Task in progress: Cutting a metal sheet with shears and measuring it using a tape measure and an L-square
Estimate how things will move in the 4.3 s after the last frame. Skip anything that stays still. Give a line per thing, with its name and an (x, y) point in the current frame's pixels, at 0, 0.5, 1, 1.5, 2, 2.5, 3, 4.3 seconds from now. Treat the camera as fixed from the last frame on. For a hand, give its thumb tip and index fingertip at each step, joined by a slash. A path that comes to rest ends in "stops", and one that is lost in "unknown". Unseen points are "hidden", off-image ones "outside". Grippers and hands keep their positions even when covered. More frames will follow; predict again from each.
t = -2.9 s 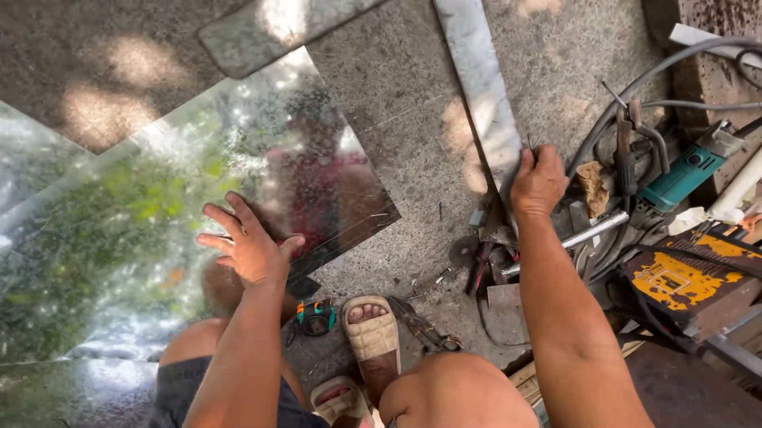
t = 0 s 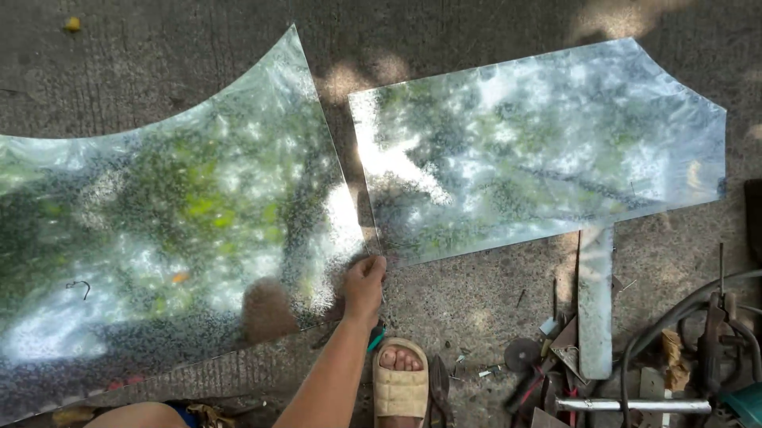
smaller galvanized metal sheet: (536, 149) (536, 149) (536, 149) (536, 149) (536, 149) (536, 149) (536, 149) (581, 161)
large metal sheet with curved edge: (179, 244) (190, 251) (218, 236) (258, 206) stops
metal shears: (439, 390) (439, 390) (455, 408) (449, 370) (432, 323) (436, 320) (439, 324) (433, 329)
left hand: (377, 261)/(379, 261) (368, 250)/(384, 264) (383, 241)/(392, 254) (408, 227)/(418, 244) (398, 229)/(406, 244) (410, 251)/(413, 254) (421, 273)/(423, 264) (425, 247)/(423, 247)

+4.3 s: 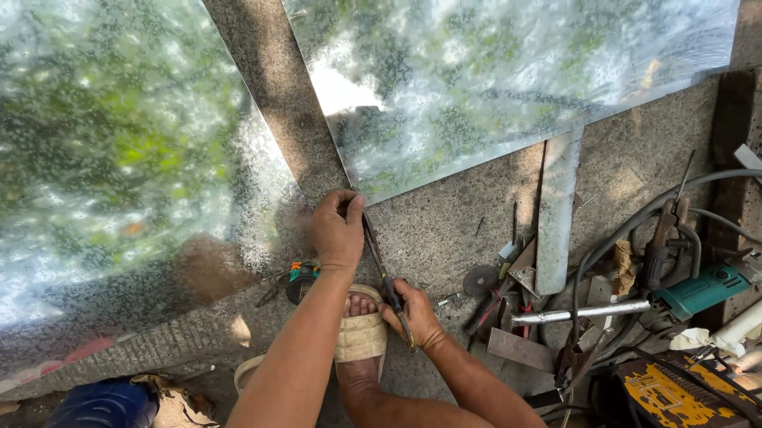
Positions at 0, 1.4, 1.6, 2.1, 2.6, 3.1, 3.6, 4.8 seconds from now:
smaller galvanized metal sheet: (512, 74) (500, 57) (510, 56) (521, 52) (493, 48) (472, 42) (474, 46) (477, 93)
metal shears: (383, 273) (377, 257) (379, 248) (380, 243) (377, 253) (371, 245) (370, 239) (368, 239)
left hand: (356, 194)/(354, 195) (347, 190)/(349, 187) (346, 191)/(351, 187) (342, 189)/(351, 193) (339, 194)/(343, 193) (339, 199)/(347, 209) (337, 197)/(343, 213) (308, 206)/(319, 217)
right hand: (382, 306)/(386, 298) (378, 292)/(381, 284) (376, 286)/(379, 274) (376, 281)/(379, 271) (380, 292)/(386, 283) (372, 285)/(377, 272) (370, 273)/(377, 263) (369, 271)/(376, 265)

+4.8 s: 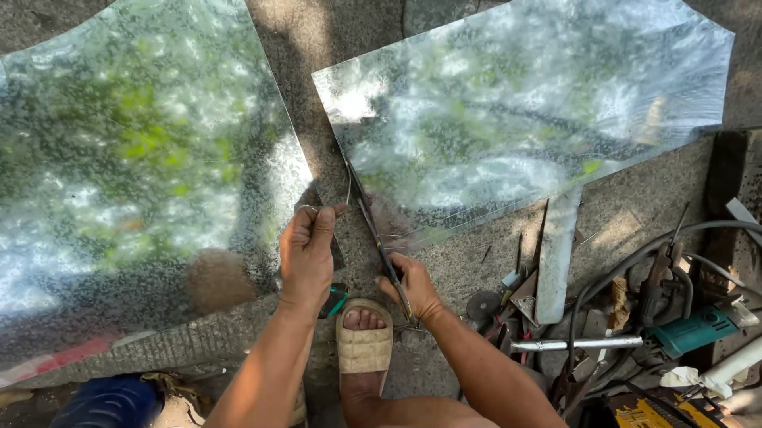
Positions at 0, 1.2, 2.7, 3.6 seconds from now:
smaller galvanized metal sheet: (524, 117) (511, 108) (528, 105) (552, 111)
metal shears: (381, 247) (362, 236) (364, 214) (370, 204)
thin curled metal strip: (345, 200) (310, 190) (323, 180) (320, 187)
left hand: (326, 210)/(335, 222) (327, 196)/(337, 192) (320, 194)/(338, 196) (315, 191)/(333, 198)
right hand: (375, 280)/(382, 275) (365, 285)/(370, 275) (362, 253)/(370, 247) (365, 242)/(372, 237)

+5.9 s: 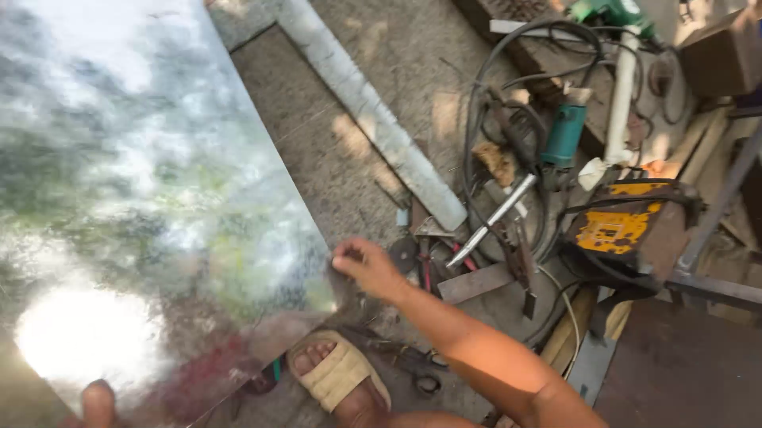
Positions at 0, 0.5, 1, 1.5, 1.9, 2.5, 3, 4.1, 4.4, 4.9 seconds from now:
smaller galvanized metal sheet: (131, 214) (17, 383) outside stops
teal and orange tape measure: (267, 374) (268, 387) (269, 400) (280, 379) (193, 390) (140, 376) (148, 356) (153, 353) stops
thin metal scriber: hidden hidden (362, 225) (296, 354) (303, 272) (267, 265) (269, 262) stops
right hand: (336, 258)/(341, 251) (366, 266)/(369, 250) (368, 229)/(373, 223) (278, 372)/(276, 373) (294, 276)/(299, 278) (267, 274)/(260, 261) (268, 269)/(268, 262) stops

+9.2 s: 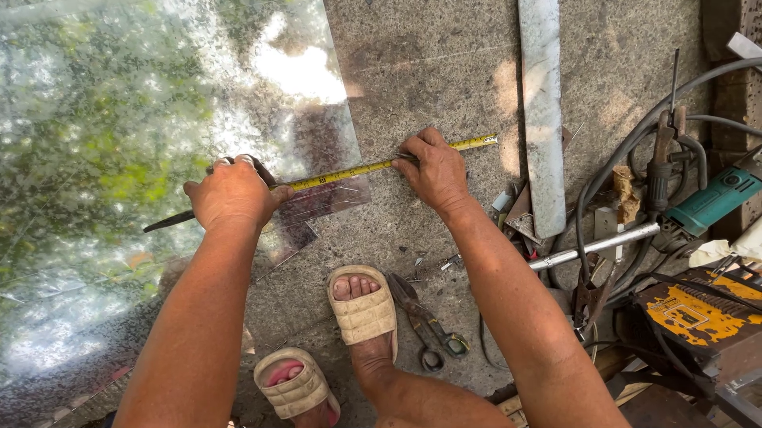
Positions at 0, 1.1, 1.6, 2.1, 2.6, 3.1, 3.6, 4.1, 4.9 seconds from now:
thin metal scriber: (406, 156) (404, 156) (404, 154) (405, 154) (403, 155) (403, 151) (371, 178) (369, 179) (358, 202)
right hand: (396, 163)/(402, 154) (394, 164)/(401, 155) (395, 163)/(401, 155) (394, 164)/(402, 155) (392, 165)/(402, 156) (391, 159)/(395, 147) (364, 182)/(363, 177) (367, 184)/(364, 180) (364, 205)/(363, 204)

